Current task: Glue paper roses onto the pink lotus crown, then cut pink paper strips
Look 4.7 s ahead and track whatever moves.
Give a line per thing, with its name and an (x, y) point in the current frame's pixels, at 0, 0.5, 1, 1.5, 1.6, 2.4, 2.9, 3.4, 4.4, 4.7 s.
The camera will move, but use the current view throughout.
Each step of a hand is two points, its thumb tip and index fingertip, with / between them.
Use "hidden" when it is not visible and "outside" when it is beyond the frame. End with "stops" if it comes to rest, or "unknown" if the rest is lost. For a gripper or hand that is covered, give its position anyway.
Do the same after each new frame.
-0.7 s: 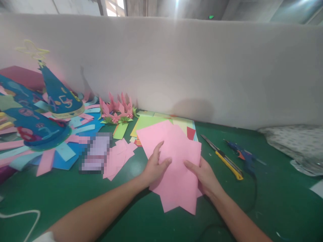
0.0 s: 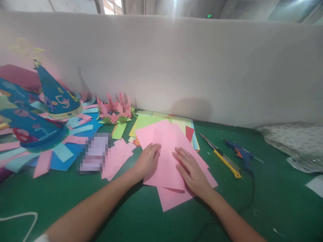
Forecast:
pink paper sheet: (166, 161) (165, 162) (164, 161) (164, 161) (164, 161) (168, 163) (167, 160) (167, 158) (161, 155) (161, 155)
left hand: (158, 152)/(162, 148) (156, 152)/(157, 151) (151, 148)/(151, 148) (147, 149)/(150, 149) (150, 149)/(152, 150) (173, 163)/(170, 148) (172, 165)/(182, 163) (181, 175)/(183, 168) (173, 169)/(170, 152) (172, 171)/(170, 152)
right hand: (178, 165)/(172, 154) (175, 168)/(168, 156) (175, 168)/(168, 156) (174, 168)/(169, 156) (174, 168)/(169, 156) (176, 161)/(172, 149) (178, 147)/(173, 139) (179, 143)/(179, 137) (171, 145)/(175, 145) (175, 164)/(180, 165)

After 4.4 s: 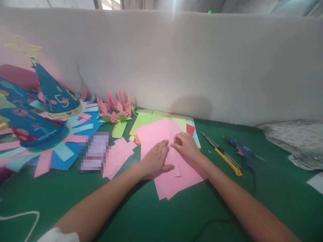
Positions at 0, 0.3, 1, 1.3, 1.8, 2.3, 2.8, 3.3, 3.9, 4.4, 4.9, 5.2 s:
pink paper sheet: (161, 153) (162, 153) (159, 148) (158, 149) (156, 152) (155, 150) (155, 150) (156, 153) (157, 156) (156, 156) (155, 157) (155, 159)
yellow utility knife: (224, 157) (224, 157) (217, 147) (218, 148) (205, 172) (198, 187) (198, 184) (197, 181) (194, 181) (192, 181) (195, 183) (194, 186)
left hand: (174, 167)/(171, 150) (173, 169)/(171, 150) (167, 159)/(167, 148) (164, 151)/(164, 144) (161, 153)/(165, 144) (165, 156)/(170, 151) (164, 154)/(169, 150) (166, 155)/(170, 149) (174, 163)/(173, 150) unknown
right hand: (172, 143)/(176, 143) (175, 162)/(181, 163) (213, 150)/(211, 145) (220, 150)/(218, 144) (201, 176)/(195, 164) (201, 190)/(187, 182) (202, 186)/(187, 178) (195, 180)/(186, 172) (192, 180)/(185, 171) (191, 179)/(184, 172) (193, 186)/(185, 179) (195, 188)/(186, 180)

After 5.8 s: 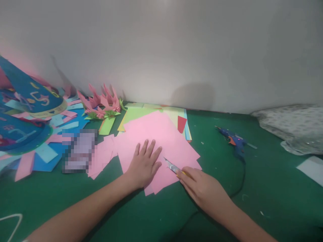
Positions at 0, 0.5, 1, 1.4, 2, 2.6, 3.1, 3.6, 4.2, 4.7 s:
pink paper sheet: (143, 155) (144, 162) (143, 162) (143, 161) (144, 169) stops
yellow utility knife: (183, 174) (178, 176) (178, 177) (175, 172) (175, 177) (174, 175) (170, 167) (165, 157) (164, 153) (160, 144)
left hand: (160, 162)/(161, 148) (158, 157)/(156, 144) (159, 158)/(156, 142) (159, 159)/(156, 142) (161, 161)/(157, 145) (156, 155)/(155, 141) (157, 155)/(154, 140) (157, 156)/(154, 140) (157, 156)/(152, 137) (157, 156)/(150, 136)
right hand: (183, 178)/(176, 172) (181, 180)/(173, 173) (180, 180)/(174, 172) (177, 174)/(170, 170) (177, 180)/(170, 176) (176, 178)/(169, 173) (171, 170)/(166, 166) (165, 159)/(161, 155) (163, 157)/(160, 153) (160, 146)/(158, 146)

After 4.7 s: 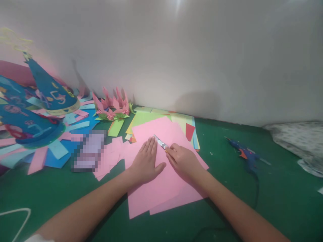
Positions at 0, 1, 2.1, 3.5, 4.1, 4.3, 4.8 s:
pink paper sheet: (153, 176) (154, 178) (153, 183) (153, 187) stops
pink paper sheet: (187, 188) (187, 188) (192, 136) (169, 161) (171, 165) (174, 163) (172, 159)
yellow utility knife: (169, 151) (197, 138) hidden hidden (196, 138) stops
left hand: (165, 163)/(158, 141) (165, 160)/(164, 153) (163, 155)/(165, 149) (139, 128)/(151, 132) (144, 136)/(140, 133) (145, 136)/(141, 132) (143, 132)/(145, 129)
right hand: (168, 153)/(166, 152) (187, 144)/(184, 139) (214, 130)/(218, 129) (194, 144)/(185, 138) (186, 157)/(182, 151) (188, 151)/(185, 147) (186, 150)/(183, 144)

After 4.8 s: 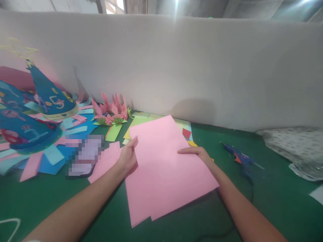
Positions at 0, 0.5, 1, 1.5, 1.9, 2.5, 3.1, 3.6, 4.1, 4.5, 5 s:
pink paper sheet: (169, 163) (169, 159) (166, 149) (168, 148) (169, 156) (173, 148) (170, 150) (171, 150) (170, 150) (170, 150) (165, 154)
left hand: (140, 137)/(142, 134) (147, 148)/(140, 130) (142, 140)/(143, 132) (136, 134)/(144, 131) (153, 149)/(152, 141) (159, 153)/(159, 149) (155, 150)/(151, 139) (156, 151)/(152, 141) (155, 151)/(152, 142) (155, 151)/(155, 147) (151, 153)/(154, 148)
right hand: (182, 155)/(179, 149) (182, 154)/(179, 143) (183, 150)/(182, 151) (186, 145)/(185, 140) (192, 140)/(194, 130) (177, 150)/(175, 145) (174, 151)/(174, 145) (175, 150)/(173, 145) (174, 149)/(174, 146) (173, 150)/(174, 146) (173, 149)/(181, 134)

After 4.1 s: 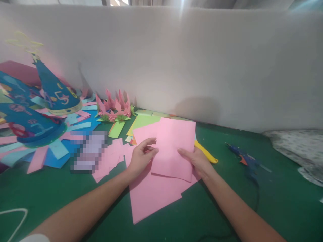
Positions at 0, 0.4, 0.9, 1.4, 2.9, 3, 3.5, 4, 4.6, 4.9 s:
pink paper sheet: (174, 149) (174, 149) (168, 153) (167, 156) (167, 157) (167, 158) (171, 157) stops
left hand: (159, 149)/(156, 140) (158, 149)/(159, 145) (154, 151)/(158, 146) (153, 152)/(158, 147) (153, 157)/(159, 152) (154, 159)/(164, 151) (155, 163)/(168, 156) (156, 161)/(168, 156) (157, 162)/(169, 156) (155, 163)/(168, 156)
right hand: (178, 148)/(177, 144) (177, 149)/(177, 145) (177, 148)/(186, 133) (169, 161)/(163, 150) (168, 162)/(162, 150) (168, 161)/(165, 148) (177, 149)/(175, 139) (184, 159)/(178, 156) (183, 149)/(178, 149) (186, 143)/(178, 143)

